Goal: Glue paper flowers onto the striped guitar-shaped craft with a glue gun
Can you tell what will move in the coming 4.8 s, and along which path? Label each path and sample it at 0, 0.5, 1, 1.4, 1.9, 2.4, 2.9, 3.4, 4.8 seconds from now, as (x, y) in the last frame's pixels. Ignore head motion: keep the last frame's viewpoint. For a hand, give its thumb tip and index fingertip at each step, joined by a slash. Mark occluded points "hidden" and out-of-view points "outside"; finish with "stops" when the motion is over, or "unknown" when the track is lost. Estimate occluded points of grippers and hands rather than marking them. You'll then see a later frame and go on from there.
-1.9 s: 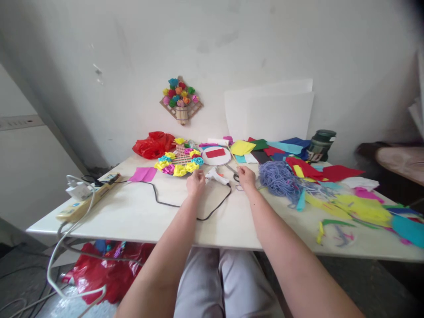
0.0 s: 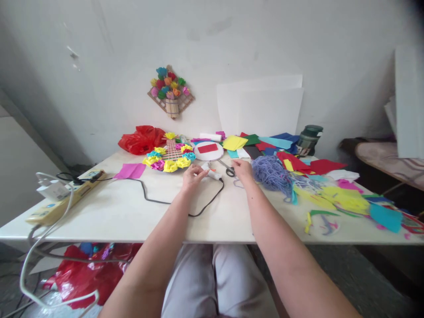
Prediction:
white hot glue gun: (211, 171) (211, 171) (211, 171) (211, 171) (211, 171) (211, 171) (211, 171) (206, 170) (150, 193)
left hand: (208, 171)/(203, 176) (208, 173)/(202, 178) (209, 173)/(203, 179) (210, 173)/(203, 180) (211, 173)/(204, 180) (206, 171)/(206, 170) (208, 168)/(208, 173) (225, 181)/(222, 176) (157, 208)/(160, 205)
right hand: (233, 163)/(230, 164) (211, 173)/(208, 173) (212, 172)/(209, 176) (212, 173)/(209, 176) (211, 172)/(209, 176) (215, 165)/(213, 168) (227, 156)/(229, 166) (232, 156)/(235, 166) (208, 183)/(210, 186)

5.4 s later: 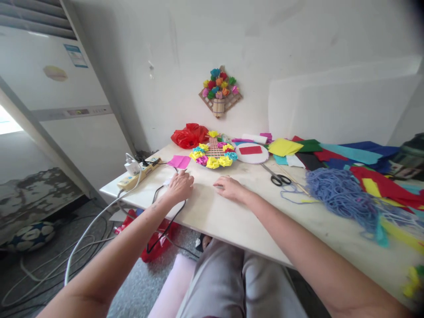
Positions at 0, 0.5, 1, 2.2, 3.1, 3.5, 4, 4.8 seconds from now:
white hot glue gun: (174, 180) (173, 182) (173, 182) (173, 182) (173, 185) (173, 185) (175, 180) (173, 171)
magenta paper sheet: (180, 162) (180, 162) (182, 162) hidden (185, 152) stops
right hand: (217, 191)/(212, 187) (217, 188)/(212, 187) (218, 187)/(214, 186) (217, 189)/(212, 187) (216, 191)/(211, 190) (216, 191)/(211, 191) (216, 191)/(211, 191) (228, 180)/(225, 176)

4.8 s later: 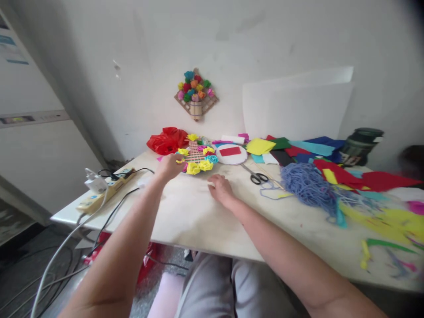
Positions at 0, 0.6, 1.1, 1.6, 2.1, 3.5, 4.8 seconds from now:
guitar-shaped craft with paper flowers: (196, 156) (196, 156) (196, 156) (196, 156) (196, 156) (195, 153) (229, 161)
left hand: (185, 163)/(184, 158) (251, 186)/(252, 182) (243, 177)/(242, 174) (214, 170)/(216, 177) unknown
right hand: (211, 185)/(208, 181) (251, 179)/(250, 172) (248, 172)/(248, 173) (237, 178)/(236, 177) (212, 177)/(210, 179) (202, 171)/(201, 169) (271, 145)/(263, 147)

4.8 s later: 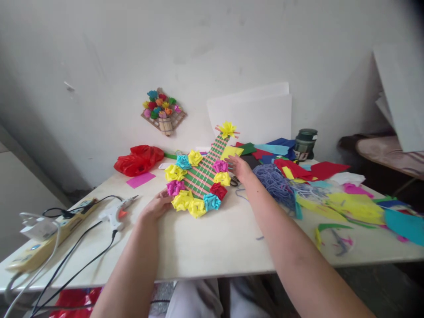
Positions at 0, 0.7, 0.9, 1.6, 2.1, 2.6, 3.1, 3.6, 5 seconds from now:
guitar-shaped craft with paper flowers: (201, 175) (203, 180) (200, 181) (200, 169) (196, 176) (195, 175) (194, 176) (193, 175) (187, 173)
left hand: (177, 199)/(179, 187) (173, 197)/(177, 185) (169, 195)/(173, 182) (162, 180)/(171, 180) (148, 186)/(166, 182) (151, 185)/(167, 181) (143, 186)/(160, 179) (139, 187)/(156, 181) (132, 188)/(152, 182)
right hand: (235, 155)/(228, 157) (229, 156)/(229, 161) (230, 159)/(229, 163) (234, 160)/(233, 164) (233, 167)/(230, 171) (232, 168)/(232, 169) (233, 169)/(233, 171) (232, 169)/(232, 171) (224, 169)/(226, 170)

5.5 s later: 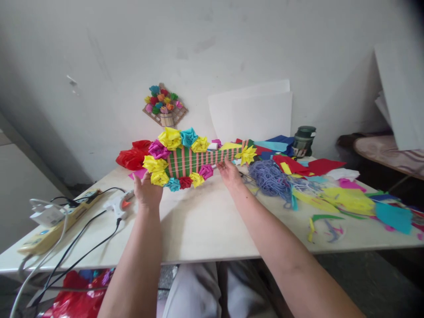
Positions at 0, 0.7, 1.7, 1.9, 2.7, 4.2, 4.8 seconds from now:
guitar-shaped craft with paper flowers: (187, 160) (188, 177) (189, 185) (190, 185) (190, 184) (194, 164) (197, 170)
left hand: (134, 174)/(152, 169) (140, 173)/(152, 173) (143, 175)/(158, 170) (144, 174)/(160, 168) (150, 172)/(162, 168) (153, 169)/(166, 165) (154, 173)/(173, 171)
right hand: (224, 157)/(226, 159) (223, 156)/(224, 156) (226, 167)/(225, 156) (226, 167)/(225, 156) (227, 164)/(226, 158) (227, 155)/(229, 161) (226, 158)/(229, 163)

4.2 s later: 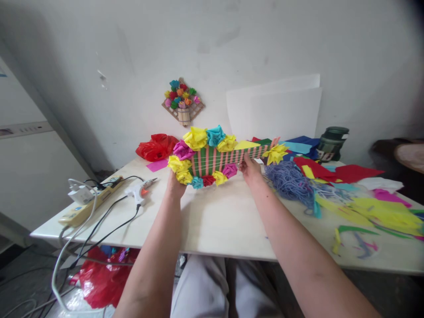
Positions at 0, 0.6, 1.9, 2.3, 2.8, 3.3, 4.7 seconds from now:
guitar-shaped craft with paper flowers: (211, 159) (213, 165) (209, 169) (209, 168) (212, 172) (212, 178) (214, 186)
left hand: (171, 161)/(183, 158) (172, 164)/(189, 164) (176, 166)/(187, 164) (177, 167)/(188, 164) (167, 166)/(190, 166) (171, 166)/(185, 165) (183, 171)/(186, 168)
right hand: (245, 152)/(245, 158) (244, 156)/(245, 160) (238, 161)/(235, 164) (238, 160)/(237, 163) (240, 162)/(239, 161) (238, 164)/(239, 165) (236, 167)/(236, 167)

